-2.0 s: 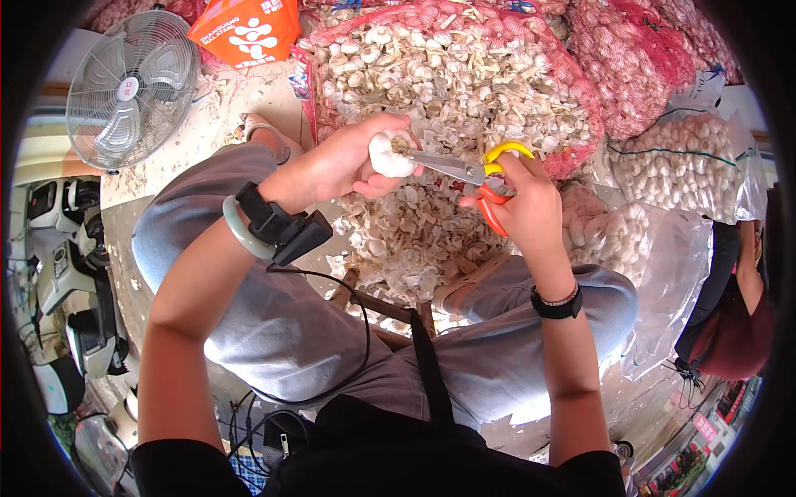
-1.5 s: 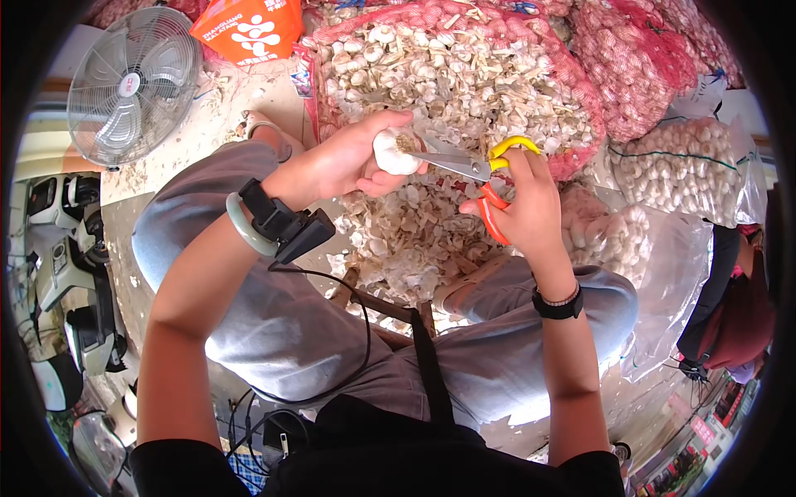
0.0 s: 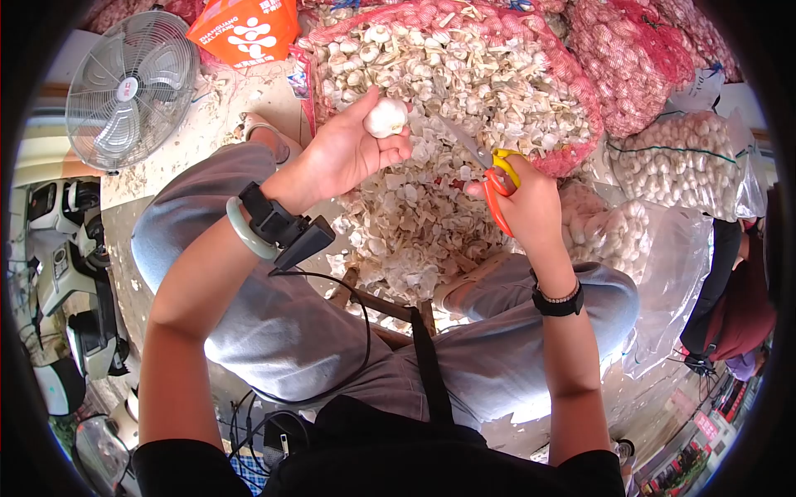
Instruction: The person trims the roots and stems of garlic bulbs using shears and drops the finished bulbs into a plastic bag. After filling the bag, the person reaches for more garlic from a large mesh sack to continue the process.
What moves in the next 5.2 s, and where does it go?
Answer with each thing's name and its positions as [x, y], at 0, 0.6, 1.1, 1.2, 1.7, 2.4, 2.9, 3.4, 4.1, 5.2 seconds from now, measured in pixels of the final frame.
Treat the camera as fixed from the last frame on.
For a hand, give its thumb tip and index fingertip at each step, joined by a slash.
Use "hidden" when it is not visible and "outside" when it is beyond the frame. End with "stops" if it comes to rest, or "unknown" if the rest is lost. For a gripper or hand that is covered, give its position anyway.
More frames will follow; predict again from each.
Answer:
shears with yellow and orange handles: [486, 159] [476, 165] [475, 170] [474, 171] [471, 171] [472, 169] [494, 152] [429, 180] [739, 315] [623, 156]
white garlic bulb: [387, 118] [391, 138] [391, 145] [391, 145] [388, 140] [396, 146] [393, 138] hidden hidden hidden
left hand: [373, 90]/[412, 108] [384, 91]/[418, 140] [392, 101]/[413, 152] [391, 102]/[411, 152] [387, 101]/[404, 147] [393, 106]/[424, 144] [387, 101]/[419, 134] [434, 174]/[455, 197] [431, 153]/[444, 176] [440, 130]/[451, 120]
right hand: [468, 189]/[501, 161] [467, 195]/[503, 152] [466, 198]/[493, 159] [464, 204]/[490, 163] [461, 206]/[487, 167] [459, 200]/[490, 162] [471, 179]/[505, 156] [430, 212]/[458, 173] [729, 278]/[727, 299] [619, 186]/[626, 183]

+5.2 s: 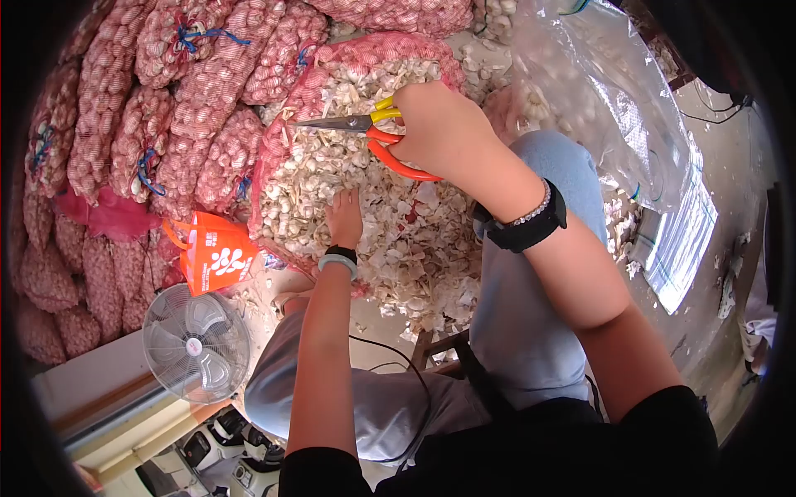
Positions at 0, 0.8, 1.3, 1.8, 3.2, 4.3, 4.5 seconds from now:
shears with yellow and orange handles: [366, 123] [363, 128] [303, 210] [274, 243] [295, 212] [304, 190] [304, 200]
purple-tinged garlic bulb: hidden [329, 193] [254, 281] [282, 294] [295, 282] [300, 297] [291, 291]
left hand: [354, 207]/[353, 192] [341, 200]/[330, 186] [240, 276]/[249, 258] [285, 295]/[290, 264] [277, 286]/[292, 260] [318, 309]/[314, 279] [287, 292]/[295, 270]
right hand: [397, 138]/[406, 121] [396, 145]/[403, 129] [323, 229]/[339, 200] [296, 282]/[289, 256] [315, 255]/[307, 232] [310, 229]/[318, 208] [308, 238]/[326, 210]

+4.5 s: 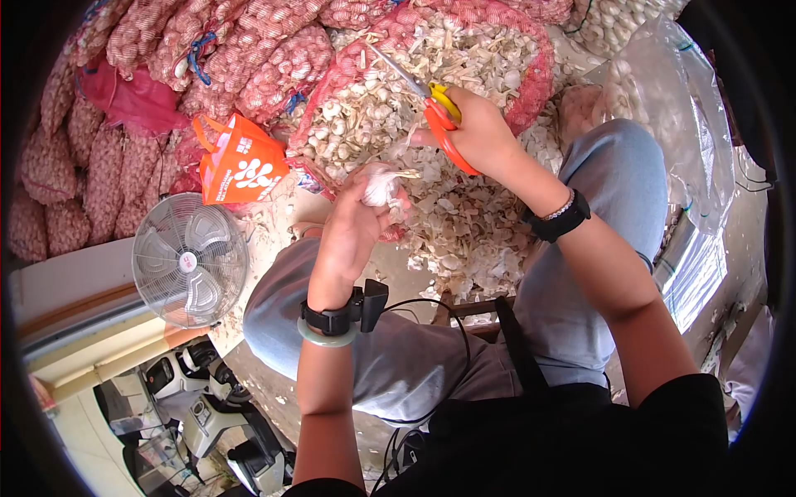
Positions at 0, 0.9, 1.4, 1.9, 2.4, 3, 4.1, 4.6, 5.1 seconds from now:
shears with yellow and orange handles: [428, 96] [399, 141] [406, 126] [409, 118] [417, 121] [433, 95] [394, 166] [403, 142] [394, 161]
purple-tinged garlic bulb: [381, 188] [389, 187] [394, 187] [370, 176] [382, 179] [387, 179] [322, 170] [321, 169] [328, 168]
left hand: [379, 185]/[391, 167] [370, 167]/[385, 165] [371, 169]/[392, 170] [348, 167]/[377, 161] [384, 181]/[372, 177] [399, 197]/[379, 151] [334, 179]/[307, 153] [321, 178]/[306, 155] [306, 177]/[326, 157]
right hand: [419, 135]/[445, 115] [399, 194]/[405, 157] [408, 174]/[407, 151] [406, 159]/[421, 137] [397, 171]/[406, 147] [403, 154]/[413, 136] [386, 198]/[424, 185] [388, 184]/[423, 160] [389, 208]/[413, 167]

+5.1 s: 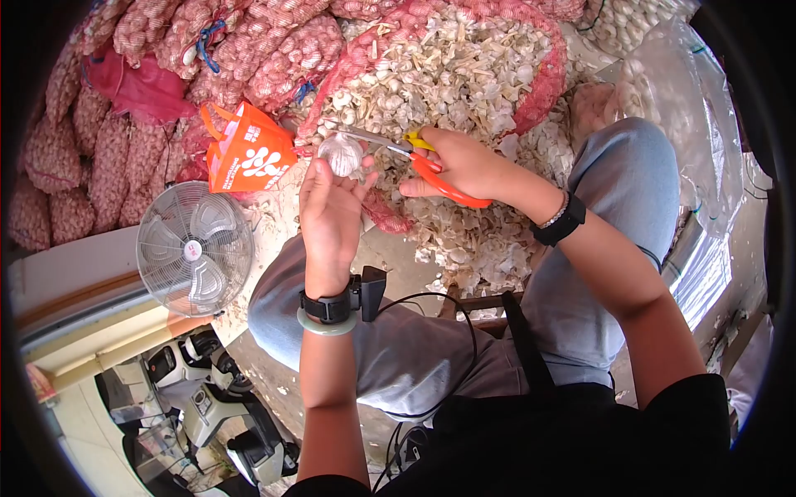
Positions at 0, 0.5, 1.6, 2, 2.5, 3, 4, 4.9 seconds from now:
shears with yellow and orange handles: [408, 149] [408, 150] [409, 147] [406, 152] [404, 158] [403, 148] [415, 152] [415, 171]
purple-tinged garlic bulb: [341, 154] [343, 155] [351, 170] [350, 175] [354, 178] [357, 176] [335, 156] [341, 163]
left hand: [318, 162]/[338, 143] [314, 162]/[343, 144] [316, 161]/[359, 154] [326, 160]/[365, 157] [331, 158]/[376, 160] [333, 161]/[379, 164] [334, 169]/[312, 139] [336, 172]/[322, 147]
right hand: [402, 196]/[426, 156] [403, 200]/[429, 157] [415, 205]/[429, 123] [414, 193]/[428, 124] [417, 192]/[423, 129] [415, 173]/[437, 144] [419, 195]/[440, 136] [414, 200]/[446, 190]

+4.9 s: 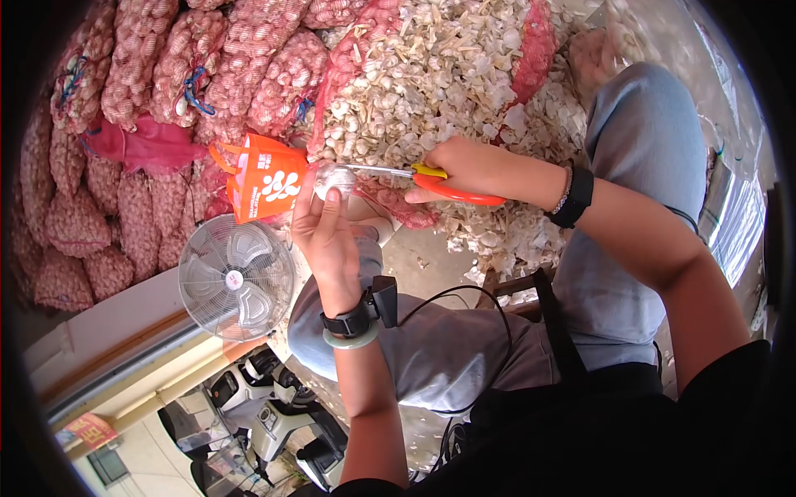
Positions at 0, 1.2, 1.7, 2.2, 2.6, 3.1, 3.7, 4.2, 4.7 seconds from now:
shears with yellow and orange handles: [409, 173] [420, 109] [404, 155] [404, 165] [404, 167] [402, 170] [404, 178] [404, 185] [406, 190]
purple-tinged garlic bulb: [335, 183] [390, 184] [331, 190] [329, 193] [327, 195] [338, 207] stops
left hand: [330, 193]/[313, 171] [380, 192]/[371, 166] [300, 192]/[317, 169] [294, 196]/[314, 170] [294, 194]/[314, 169] [297, 195]/[332, 183] [296, 201]/[336, 190] [302, 197]/[336, 189] [304, 196]/[332, 185]
right hand: [412, 203]/[448, 184] [415, 151]/[429, 129] [419, 197]/[422, 131] [424, 184]/[429, 143] [424, 184]/[433, 148] [422, 177]/[420, 137] [420, 200]/[430, 157] [423, 202]/[436, 174] [420, 204]/[438, 185]

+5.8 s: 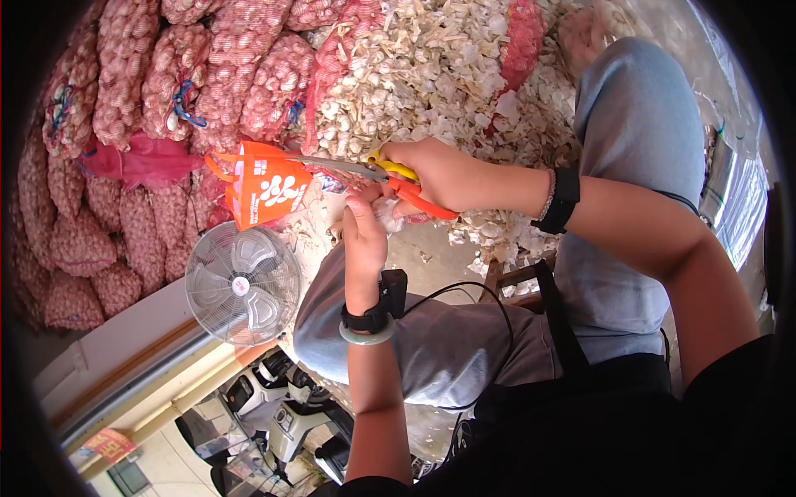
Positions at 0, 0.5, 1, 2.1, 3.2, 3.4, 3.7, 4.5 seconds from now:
shears with yellow and orange handles: [381, 175] [391, 137] [400, 105] [393, 107] [409, 98] [391, 112] [393, 103] [390, 146]
purple-tinged garlic bulb: [377, 209] [386, 199] [379, 189] [403, 192] [359, 182] [364, 181] [377, 182] [366, 182]
left hand: [345, 194]/[387, 191] [394, 189]/[393, 181] [401, 191]/[373, 164] [402, 193]/[395, 171] [352, 194]/[334, 175] [360, 194]/[342, 174] [382, 196]/[359, 173] [359, 185]/[353, 166]
right hand: [396, 215]/[386, 168] [401, 192]/[401, 167] [392, 168]/[399, 145] [394, 166]/[402, 143] [417, 146]/[426, 133] [397, 162]/[411, 149] [388, 163]/[398, 151] [392, 187]/[421, 153]

